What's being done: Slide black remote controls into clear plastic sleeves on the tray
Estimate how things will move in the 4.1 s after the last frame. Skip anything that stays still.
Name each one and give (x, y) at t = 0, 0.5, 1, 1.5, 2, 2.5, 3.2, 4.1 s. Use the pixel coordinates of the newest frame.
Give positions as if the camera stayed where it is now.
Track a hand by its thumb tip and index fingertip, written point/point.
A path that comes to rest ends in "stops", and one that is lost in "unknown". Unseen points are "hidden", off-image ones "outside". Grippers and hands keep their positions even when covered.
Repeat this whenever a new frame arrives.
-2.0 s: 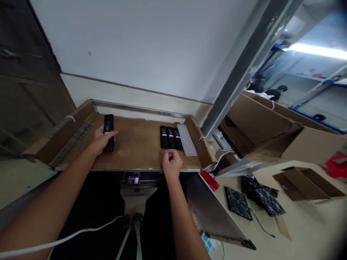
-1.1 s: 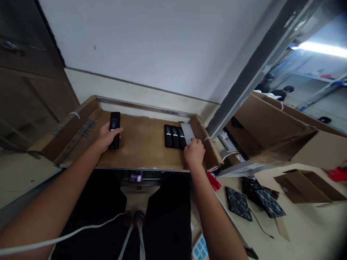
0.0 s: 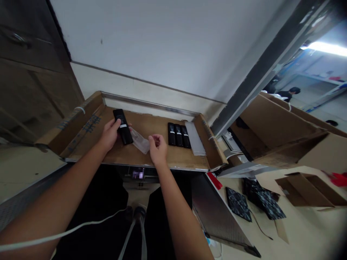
black remote control: (123, 127) (163, 131) (167, 184) (143, 181) (139, 178) (138, 183) (136, 182) hidden
left hand: (123, 119)/(124, 122) (150, 139)/(156, 129) (150, 148)/(152, 140) (148, 145)/(150, 140) stops
right hand: (149, 137)/(151, 137) (155, 142)/(160, 144) (151, 180)/(151, 177) (144, 183)/(140, 173) (143, 183)/(141, 173) (140, 188)/(136, 181) (141, 187)/(136, 181) unknown

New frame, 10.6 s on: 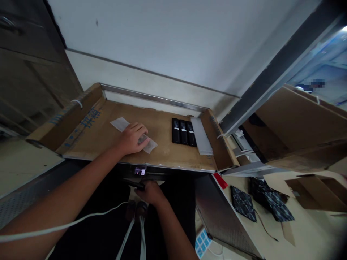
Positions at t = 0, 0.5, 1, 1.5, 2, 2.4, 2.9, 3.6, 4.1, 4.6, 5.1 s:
black remote control: (138, 186) (184, 171) (165, 167) (161, 167) (171, 173) (170, 173) (171, 177) (164, 174) (162, 172) (158, 164) (157, 162)
clear plastic sleeve: (133, 135) (133, 133) (132, 134) (129, 134) (131, 133) (133, 134) (131, 138) (132, 138) (136, 136) (130, 133) (122, 135)
left hand: (148, 138)/(146, 136) (154, 149)/(144, 148) (153, 149)/(148, 149) (150, 146)/(147, 149) (153, 151)/(147, 149) (150, 152)/(153, 148) (150, 163)/(150, 155) (147, 152)/(147, 155) (149, 151)/(150, 152) (145, 149)/(150, 148) (146, 146)/(145, 142)
right hand: (137, 191)/(137, 190) (182, 181)/(182, 180) (167, 168)/(166, 167) (164, 170)/(164, 169) (174, 176)/(173, 174) (172, 176)/(171, 173) (174, 179)/(173, 177) (168, 177)/(167, 174) (167, 176)/(165, 173) (160, 168)/(160, 166) (157, 167)/(158, 166)

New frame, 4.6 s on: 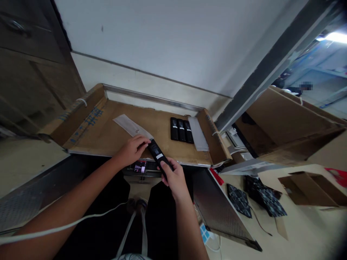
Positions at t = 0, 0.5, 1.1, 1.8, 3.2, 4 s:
black remote control: (159, 157) (158, 155) (155, 157) (156, 155) (154, 147) (151, 143)
clear plastic sleeve: (133, 129) (126, 130) (129, 127) (143, 124) (151, 134) (149, 131)
left hand: (147, 144)/(151, 143) (147, 141)/(147, 139) (145, 139)/(145, 141) (146, 142)/(147, 143) (135, 142)/(132, 141) (134, 156)/(136, 156)
right hand: (161, 160)/(161, 160) (158, 160)/(159, 160) (156, 165)/(156, 161) (155, 159)/(156, 157) (157, 147)/(157, 146) (153, 163)/(155, 162)

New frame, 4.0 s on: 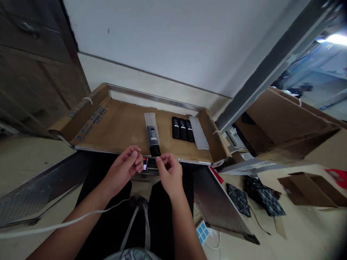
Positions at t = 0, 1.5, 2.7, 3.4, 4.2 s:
left hand: (139, 152)/(141, 152) (149, 180)/(147, 184) stops
right hand: (156, 159)/(158, 159) (145, 187)/(146, 188) stops

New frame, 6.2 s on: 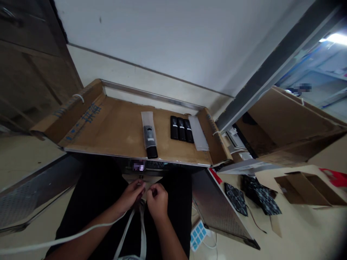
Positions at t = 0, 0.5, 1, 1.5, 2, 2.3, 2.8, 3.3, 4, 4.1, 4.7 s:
right hand: (150, 190)/(149, 193) (143, 187)/(141, 189) (144, 190)/(143, 193) (143, 190)/(143, 193) (144, 191)/(144, 193) (144, 191)/(144, 193) (144, 190)/(144, 193) (143, 190)/(145, 193) (143, 190)/(142, 191) (142, 189)/(142, 191) (144, 189)/(144, 194)

